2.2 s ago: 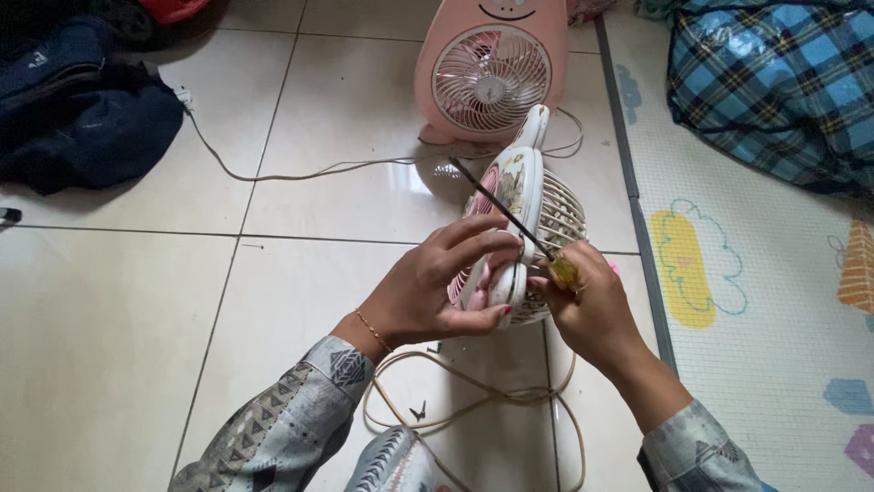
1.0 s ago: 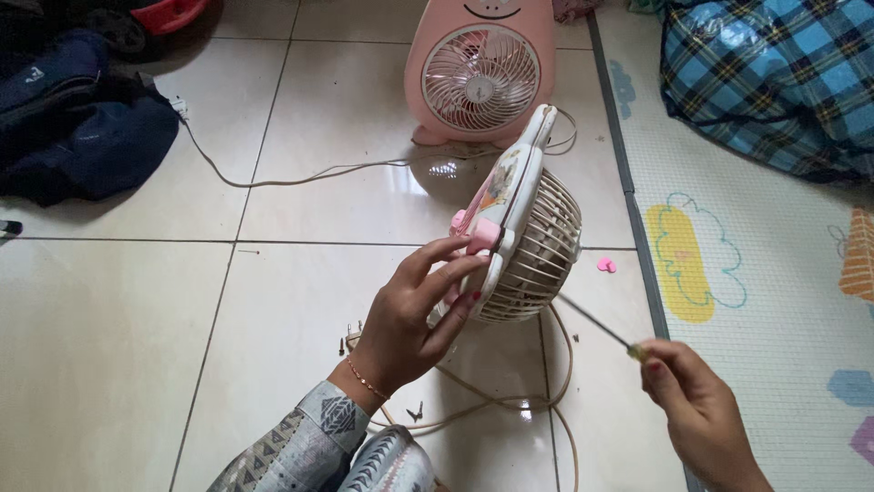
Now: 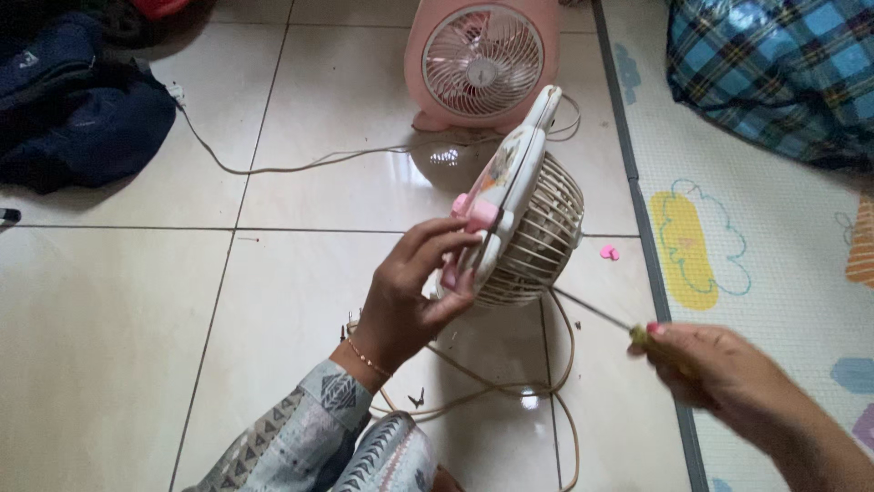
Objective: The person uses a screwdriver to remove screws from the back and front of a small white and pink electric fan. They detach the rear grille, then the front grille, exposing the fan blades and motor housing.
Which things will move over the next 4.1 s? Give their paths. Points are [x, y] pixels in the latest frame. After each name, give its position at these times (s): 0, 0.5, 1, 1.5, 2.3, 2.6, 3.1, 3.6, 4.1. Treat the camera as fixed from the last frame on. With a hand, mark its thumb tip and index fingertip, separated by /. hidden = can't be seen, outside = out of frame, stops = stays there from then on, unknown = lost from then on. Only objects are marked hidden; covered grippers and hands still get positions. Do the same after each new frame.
yellow-handled screwdriver: [613, 321] [602, 314] [613, 311] [624, 310] [624, 307] [615, 317] [636, 314] [631, 317] [628, 310]
left hand: [470, 277]/[473, 237] [466, 271]/[465, 227] [465, 270]/[470, 233] [487, 280]/[478, 235] [472, 262]/[478, 237] [470, 266]/[475, 235] [478, 272]/[481, 239] stops
right hand: [656, 326]/[641, 358] [632, 343]/[633, 338] [637, 334]/[636, 325] [659, 315]/[645, 338] [659, 327]/[655, 329] [651, 331]/[643, 340] [660, 336]/[658, 328] [678, 326]/[666, 355] [659, 332]/[652, 321]

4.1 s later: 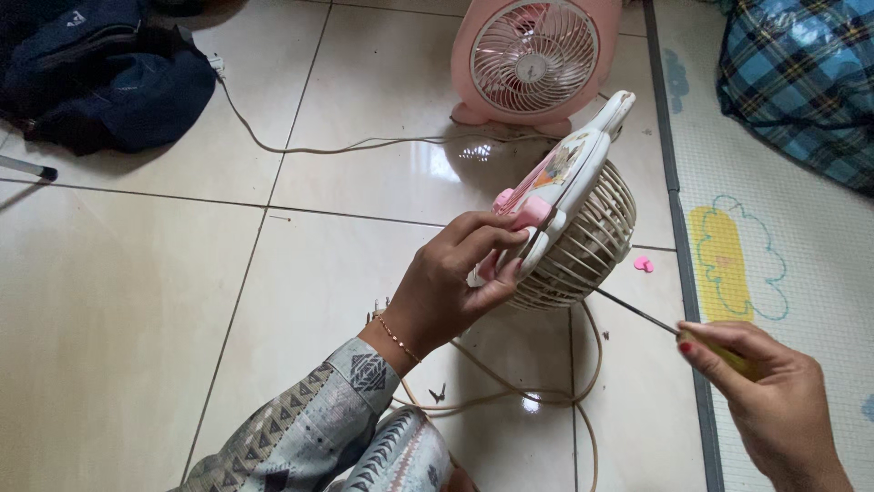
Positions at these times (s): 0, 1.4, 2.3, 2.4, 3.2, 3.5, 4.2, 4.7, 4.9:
yellow-handled screwdriver: [660, 323] [658, 328] [643, 336] [645, 335] [622, 294] [626, 282] [606, 247] [609, 236] [597, 230]
white fan front cover with pink grille: [549, 184] [546, 185] [538, 175] [538, 177] [553, 194] [556, 197] [533, 212] [492, 209] [490, 201]
white fan rear housing with blades: [584, 232] [581, 233] [584, 228] [585, 230] [588, 237] [588, 239] [592, 238] [573, 222] [569, 222]
pink plastic bow: [524, 206] [523, 208] [518, 203] [518, 204] [519, 237] [515, 261] [510, 299] [531, 321] [519, 320]
left hand: [518, 270]/[521, 238] [515, 269]/[519, 239] [523, 276]/[514, 237] [524, 280]/[516, 238] [527, 269]/[553, 222] [520, 271]/[549, 222] [552, 267]/[563, 235] [557, 276]/[569, 245] [537, 273]/[546, 247]
right hand: [693, 348]/[684, 336] [697, 347]/[689, 361] [686, 350]/[662, 365] [678, 350]/[665, 353] [571, 301]/[605, 254] [572, 299]/[608, 254] [592, 306]/[614, 253] [601, 286]/[604, 234] [597, 283]/[601, 231]

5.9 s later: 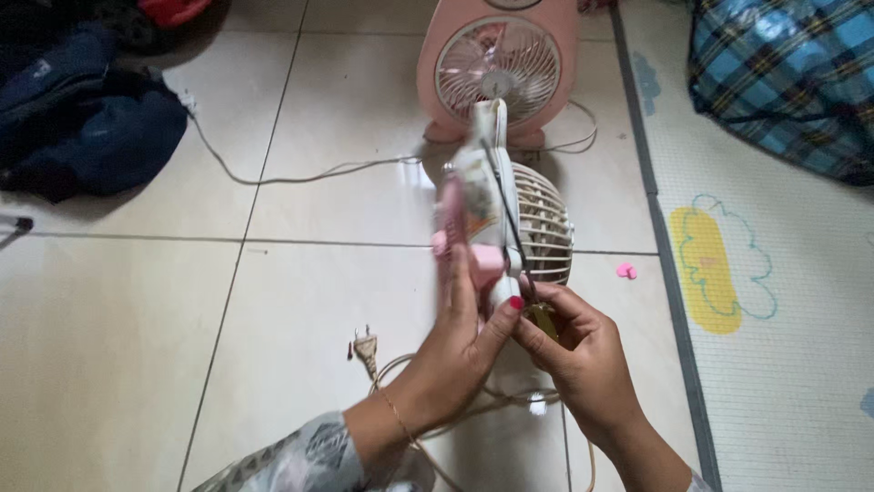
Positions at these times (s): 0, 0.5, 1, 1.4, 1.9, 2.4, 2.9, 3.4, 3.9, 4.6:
yellow-handled screwdriver: [523, 262] [533, 259] [551, 349] [548, 350] [558, 344] [568, 334] [572, 335] [558, 337] [557, 336] [570, 322]
white fan front cover with pink grille: [467, 221] [457, 220] [468, 204] [469, 202] [473, 196] [474, 192] [478, 193] [475, 188] stops
white fan rear housing with blades: [535, 221] [508, 237] stops
pink plastic bow: [472, 257] [448, 236] [438, 220] [440, 218] [442, 218] [442, 215] stops
left hand: [525, 302]/[452, 221] [460, 315]/[428, 267] [429, 289]/[413, 235] [433, 291]/[417, 238] [439, 276]/[419, 238] [441, 275]/[419, 242] [442, 279]/[424, 243] [444, 274]/[422, 240] stops
right hand: [516, 317]/[515, 285] [561, 332]/[547, 295] [587, 387]/[564, 356] [580, 389]/[560, 357] [597, 353]/[573, 355] [587, 366]/[583, 358] [591, 358]/[586, 347] [589, 354]/[580, 363] [582, 352]/[578, 347] [604, 343]/[604, 335]

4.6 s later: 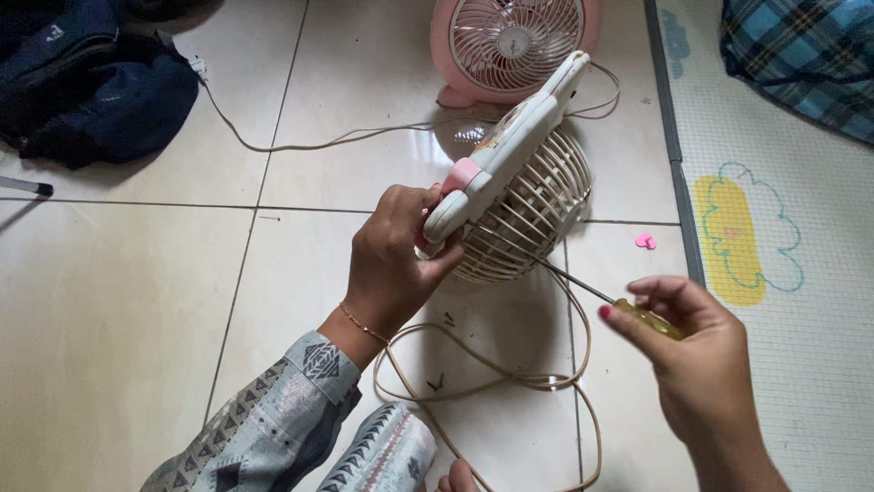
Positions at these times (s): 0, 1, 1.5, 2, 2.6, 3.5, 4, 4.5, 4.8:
yellow-handled screwdriver: [593, 291] [590, 294] [589, 294] [647, 255] [653, 225] [612, 237] [606, 244] [647, 230] [641, 227]
white fan front cover with pink grille: [497, 146] [499, 142] [499, 144] [492, 157] [505, 197] [496, 224] [493, 217] [465, 192] [476, 183]
white fan rear housing with blades: [530, 198] [533, 194] [534, 195] [530, 202] [524, 255] [506, 249] [518, 250] [516, 278] [514, 270]
pink plastic bow: [462, 174] [462, 171] [464, 174] [463, 178] [518, 312] [475, 330] [477, 324] [443, 313] [458, 315]
left hand: [460, 240]/[438, 196] [461, 234]/[439, 195] [463, 243]/[441, 196] [389, 203]/[396, 212] [427, 248]/[387, 216] [417, 244]/[394, 222] [404, 211]/[421, 227] [361, 186]/[391, 189] [329, 193]/[389, 191]
right hand: [629, 312]/[628, 305] [649, 315]/[629, 331] [621, 313]/[610, 324] [618, 248]/[616, 239] [625, 249]/[603, 234] [601, 269]/[574, 297] [610, 272]/[595, 285] [637, 245]/[601, 252] [625, 225]/[617, 221]

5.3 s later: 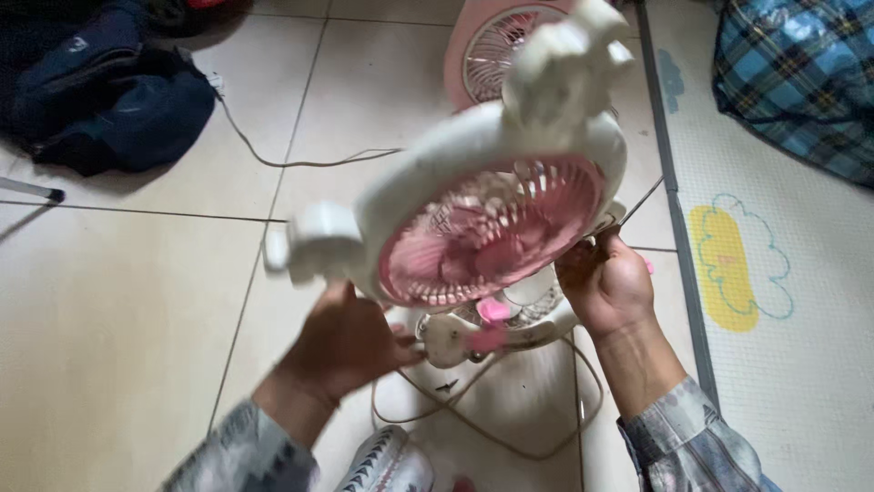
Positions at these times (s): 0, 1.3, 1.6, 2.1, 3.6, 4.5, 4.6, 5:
yellow-handled screwdriver: [623, 221] [451, 194] [402, 199] [389, 206] [469, 210] [536, 245] [534, 244] [485, 218]
white fan front cover with pink grille: [485, 219] [342, 263] [314, 255] [308, 252] [290, 262] stops
pink plastic bow: [492, 323] [492, 323] [492, 323] [492, 323] [492, 323] [458, 268] [453, 262] [440, 246]
left hand: [381, 283]/[437, 300] [299, 277]/[280, 269] [280, 274]/[254, 265] [275, 273]/[245, 258] [411, 257]/[398, 229] [450, 279]/[453, 249] [459, 281]/[443, 243] [438, 261]/[413, 229]
right hand: [608, 221]/[582, 201] [426, 257]/[438, 227] [408, 239]/[412, 213] [388, 242]/[402, 212] [468, 255]/[472, 219] [521, 286]/[534, 288] [519, 283]/[529, 285] [471, 253]/[480, 264]

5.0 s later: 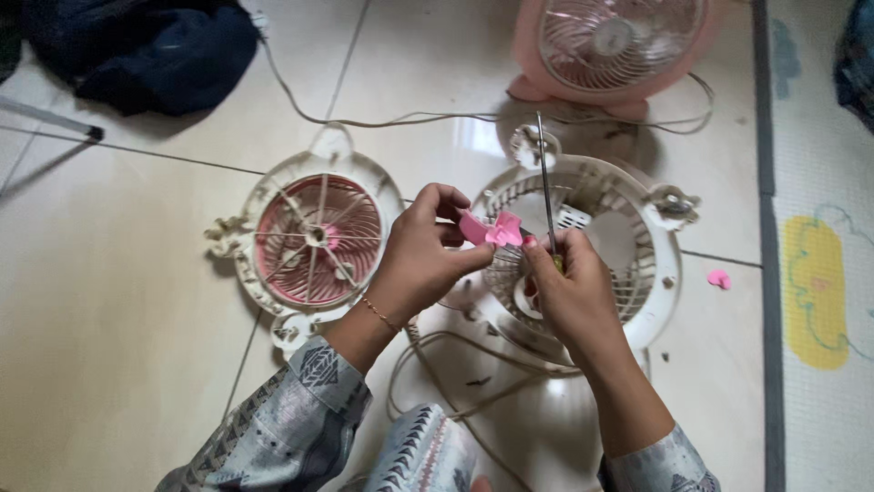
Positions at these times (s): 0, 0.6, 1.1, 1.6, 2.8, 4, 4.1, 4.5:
yellow-handled screwdriver: [548, 202] [415, 165] [480, 156] [576, 185] [559, 211] [551, 243] [546, 244] [549, 266]
white fan rear housing with blades: [571, 257] [571, 257] [571, 257] [584, 248] [590, 251] [587, 296] [587, 297] [595, 306]
pink plastic bow: [492, 230] [366, 202] [341, 237] stops
left hand: [490, 249]/[463, 208] [360, 220]/[334, 195] [440, 229]/[402, 185] [553, 251]/[559, 247] [558, 262]/[553, 257] [582, 310]/[591, 254] [593, 311]/[593, 248] [605, 324]/[608, 262]
right hand: [527, 242]/[534, 255] [404, 195]/[410, 206] [471, 206]/[484, 214] [569, 238]/[606, 206] [570, 261]/[591, 226] [568, 299]/[590, 272] [571, 302]/[592, 274] [583, 311]/[591, 280]

